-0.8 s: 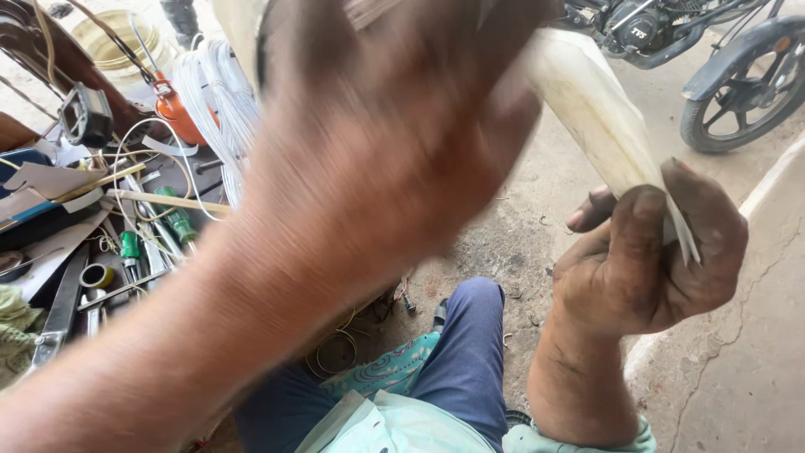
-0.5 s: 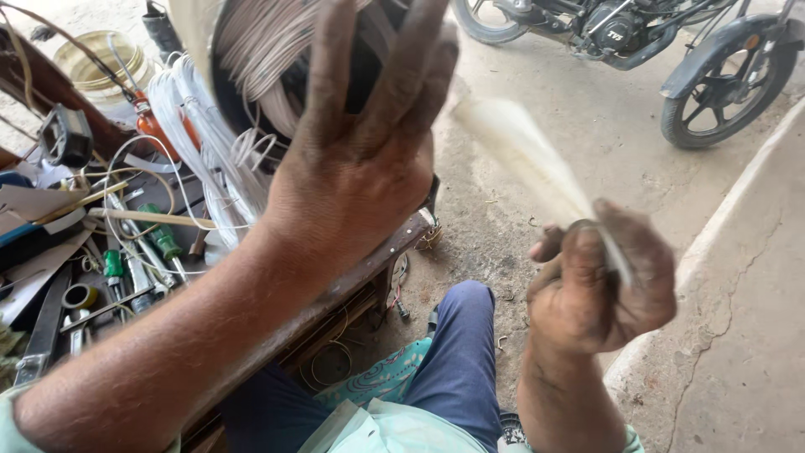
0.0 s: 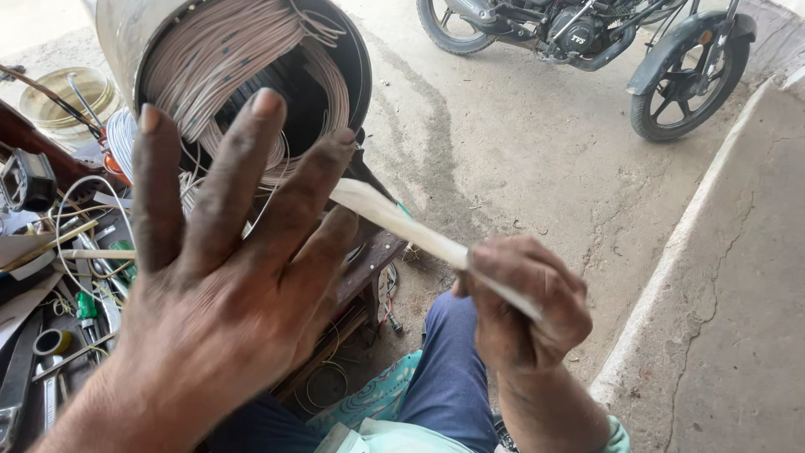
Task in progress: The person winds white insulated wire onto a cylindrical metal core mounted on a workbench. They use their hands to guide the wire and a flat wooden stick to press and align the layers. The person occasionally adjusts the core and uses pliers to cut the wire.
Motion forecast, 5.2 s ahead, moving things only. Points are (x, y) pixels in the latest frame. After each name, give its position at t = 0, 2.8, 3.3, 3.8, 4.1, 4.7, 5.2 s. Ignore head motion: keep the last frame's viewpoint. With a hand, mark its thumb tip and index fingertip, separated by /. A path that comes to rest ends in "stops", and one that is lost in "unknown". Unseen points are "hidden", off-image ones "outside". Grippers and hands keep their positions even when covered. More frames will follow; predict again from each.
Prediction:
cylindrical metal stator with white windings: (226, 63) hidden hidden hidden (251, 32) (249, 57) (243, 60)
folded off-white insulation strip: (428, 239) (305, 137) (306, 128) (310, 123) (319, 123) (362, 130) (369, 167)
right hand: (489, 274)/(484, 262) (352, 147)/(334, 132) (352, 141)/(330, 124) (362, 141)/(341, 122) (377, 153)/(357, 131) (414, 184)/(413, 150) (416, 219)/(401, 183)

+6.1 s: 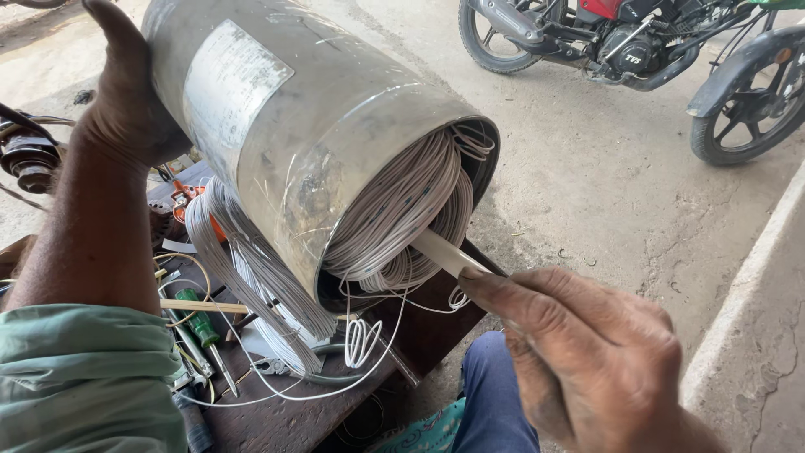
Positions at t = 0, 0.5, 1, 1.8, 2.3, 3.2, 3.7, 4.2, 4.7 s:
cylindrical metal stator with white windings: (321, 132) (324, 126) (322, 134) (329, 131) (323, 134) (324, 131) (302, 162) (300, 170) (316, 151)
folded off-white insulation strip: (447, 255) (437, 272) (447, 251) (441, 260) (436, 259) (432, 272) (406, 279) (398, 299) hidden
left hand: (90, 10)/(256, 6) (99, 15)/(261, 14) (108, 16)/(257, 28) (103, 10)/(258, 24) (104, 13)/(256, 23) (112, 16)/(258, 27) (92, 14)/(213, 35) (82, 13)/(209, 41) (99, 9)/(236, 43)
right hand: (502, 311)/(480, 265) (479, 312)/(452, 272) (494, 307)/(477, 256) (490, 317)/(456, 270) (472, 316)/(458, 265) (459, 309)/(450, 259) (425, 314)/(421, 287) (419, 331)/(425, 309) (413, 267)/(424, 243)

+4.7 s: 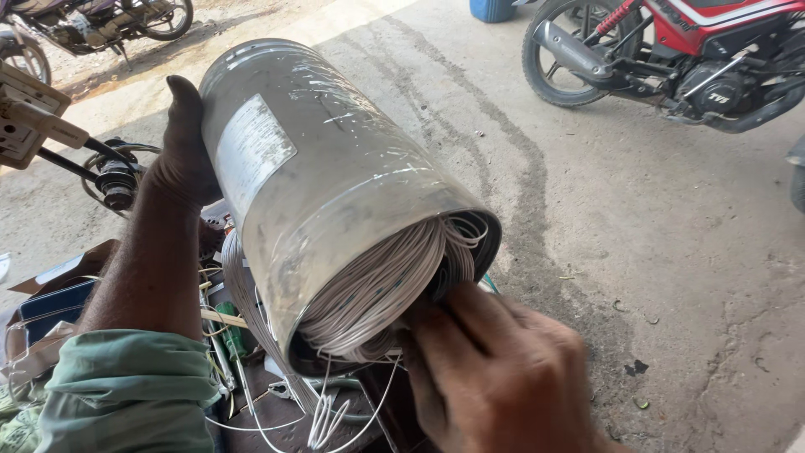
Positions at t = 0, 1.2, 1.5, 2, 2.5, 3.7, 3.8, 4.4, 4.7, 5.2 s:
cylindrical metal stator with white windings: (346, 195) (356, 180) (374, 165) (483, 118) (395, 167) (452, 133) (420, 143) (329, 205) (329, 205) (340, 194)
dark brown metal swivel stand: (390, 403) (390, 403) (412, 321) (189, 311) (295, 287) (365, 272) (373, 274) (410, 402) stops
bundle of white wire coils: (258, 315) (258, 315) (274, 367) (343, 358) (289, 365) (315, 348) (303, 349) (267, 370) stops
left hand: (169, 77)/(286, 95) (179, 93)/(306, 102) (181, 169)/(277, 152) (281, 412)/(224, 270) (280, 362)/(270, 339) (205, 282)/(215, 270) (206, 257)/(218, 238) (149, 288)/(142, 259) (131, 400)/(121, 389) (240, 451)/(241, 429)
right hand: (408, 336)/(422, 312) (410, 284)/(425, 267) (474, 187)/(490, 156) (451, 16)/(447, 1) (486, 28)/(486, 14) (498, 111)/(507, 80) (487, 144)/(496, 109) (427, 332)/(439, 299) (440, 273)/(456, 260) (396, 255)/(410, 201)

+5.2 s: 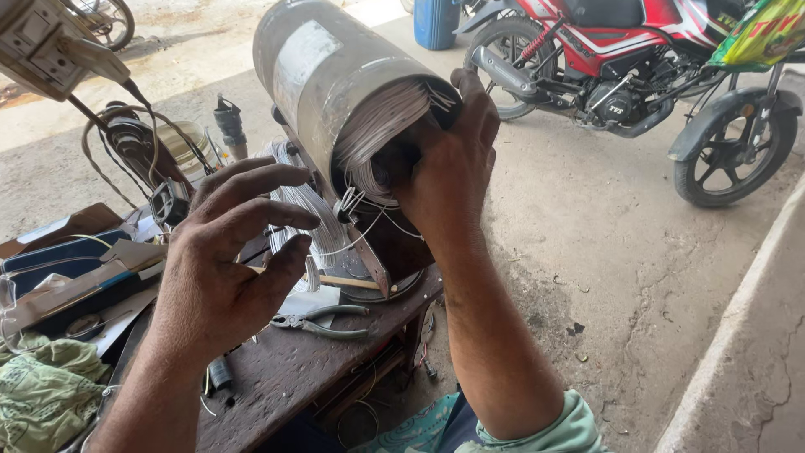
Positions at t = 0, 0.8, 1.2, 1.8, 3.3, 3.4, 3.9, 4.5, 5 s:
cylindrical metal stator with white windings: (356, 98) (379, 137) (379, 137) (379, 137) (399, 148) (400, 147) (405, 147) (400, 134) (390, 132)
folded off-white insulation strip: (308, 302) (308, 302) (312, 334) (318, 394) (427, 333) (430, 329) (439, 322) (506, 269) (491, 257)
left hand: (307, 242)/(310, 222) (264, 316)/(258, 304) (289, 292)/(276, 257) (292, 400)/(293, 382) (427, 135)/(431, 94) (427, 136)/(431, 93) (424, 134)/(440, 88) (382, 116)/(404, 87) (344, 136)/(295, 112)
right hand: (389, 158)/(402, 107) (482, 280)/(495, 264) (448, 341)/(452, 332) (359, 409)/(335, 367) (460, 329)/(452, 311) (458, 324)/(449, 308) (475, 307)/(469, 285) (528, 260)/(536, 243) (527, 246)/(534, 230)

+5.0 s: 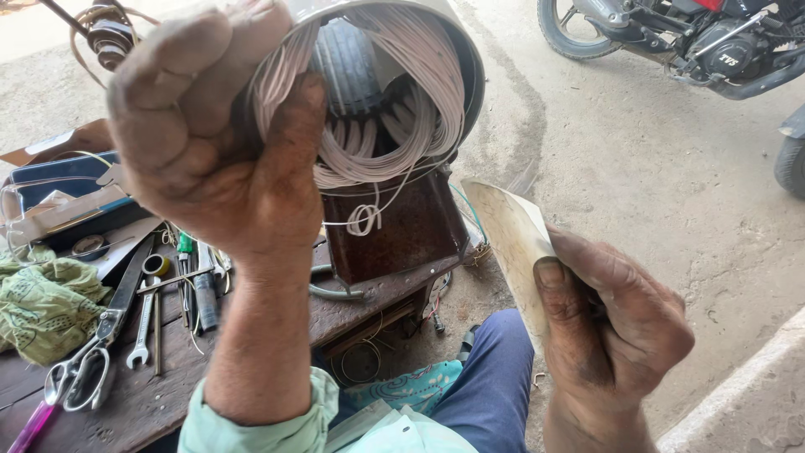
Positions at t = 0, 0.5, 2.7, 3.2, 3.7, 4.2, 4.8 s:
cylindrical metal stator with white windings: (371, 76) (352, 66) hidden (363, 62) (353, 29) stops
folded off-white insulation strip: (513, 245) (536, 251) (436, 199) (421, 190) (376, 300) (346, 298) (389, 248)
left hand: (296, 77)/(202, 31) (354, 204)/(293, 176) unknown
right hand: (553, 263)/(569, 243) (564, 272)/(582, 250) (476, 222)/(487, 192) (457, 207)/(461, 178) (419, 307)/(402, 281) (390, 336)/(386, 318) (435, 296)/(444, 258)

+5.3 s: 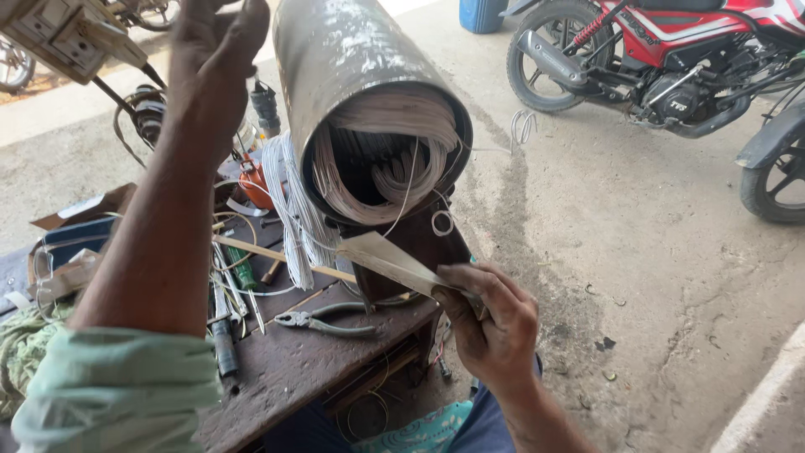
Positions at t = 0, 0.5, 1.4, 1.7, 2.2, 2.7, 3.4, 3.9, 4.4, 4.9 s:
cylindrical metal stator with white windings: (371, 101) (360, 121) (369, 111) (374, 113) (370, 112) (370, 113) (366, 110) (353, 91) stops
folded off-white insulation strip: (392, 263) (434, 281) (466, 213) (416, 213) (405, 204) (402, 200) (380, 186) (383, 175) (378, 167) (363, 166)
left hand: (257, 25)/outside (253, 11)/(312, 48) (252, 31)/(320, 44) (255, 27)/(315, 39) (254, 24)/(311, 41) (256, 26)/(302, 44) (258, 22)/(306, 44) (272, 79)/(223, 33) (347, 142)/(335, 92) (339, 155)/(336, 87)
right hand: (435, 288)/(443, 274) (471, 295)/(474, 282) (502, 274)/(499, 240) (463, 241)/(451, 211) (450, 234)/(431, 198) (439, 231)/(425, 197) (395, 205)/(401, 211) (403, 209)/(402, 192) (392, 205)/(386, 187) (395, 202)/(375, 181)

